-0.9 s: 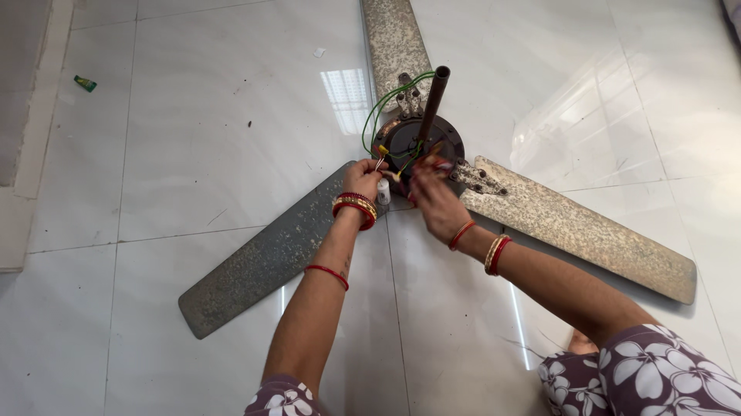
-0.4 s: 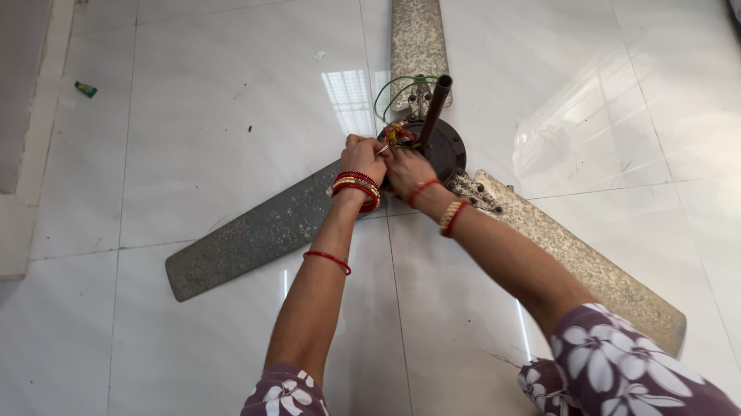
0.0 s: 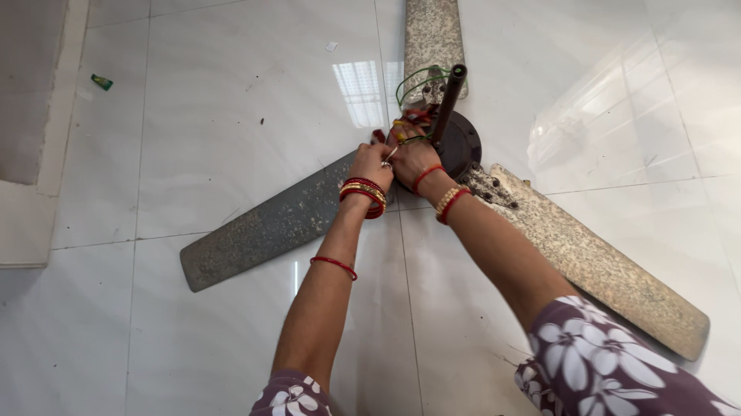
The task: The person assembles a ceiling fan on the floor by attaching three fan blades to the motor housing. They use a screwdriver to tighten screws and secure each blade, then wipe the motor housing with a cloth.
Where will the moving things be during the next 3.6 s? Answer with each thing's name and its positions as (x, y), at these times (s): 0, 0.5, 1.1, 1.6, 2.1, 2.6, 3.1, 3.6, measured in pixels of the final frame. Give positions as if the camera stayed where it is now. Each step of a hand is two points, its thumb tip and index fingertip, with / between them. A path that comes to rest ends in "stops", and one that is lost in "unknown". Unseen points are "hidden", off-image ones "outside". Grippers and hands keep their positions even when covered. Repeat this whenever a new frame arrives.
red patterned cloth: (411, 121) (434, 174) (462, 153) (426, 175) (424, 182) (444, 178) (424, 198) (465, 129)
white capacitor with wires: (399, 185) (404, 183) (413, 176) (411, 195) (416, 189) (420, 182) (416, 185) (413, 188)
left hand: (385, 165)/(392, 156) (399, 172)/(396, 157) (407, 167)/(400, 156) (403, 172)/(403, 164) (404, 165)/(406, 161) (394, 157)/(396, 157) (396, 168)/(396, 164) (386, 156)/(392, 158)
right hand: (391, 153)/(395, 139) (440, 201)/(428, 193) (471, 149)/(464, 143) (435, 184)/(424, 182) (432, 199)/(430, 189) (459, 177)/(457, 177) (422, 207)/(423, 203) (448, 157)/(456, 138)

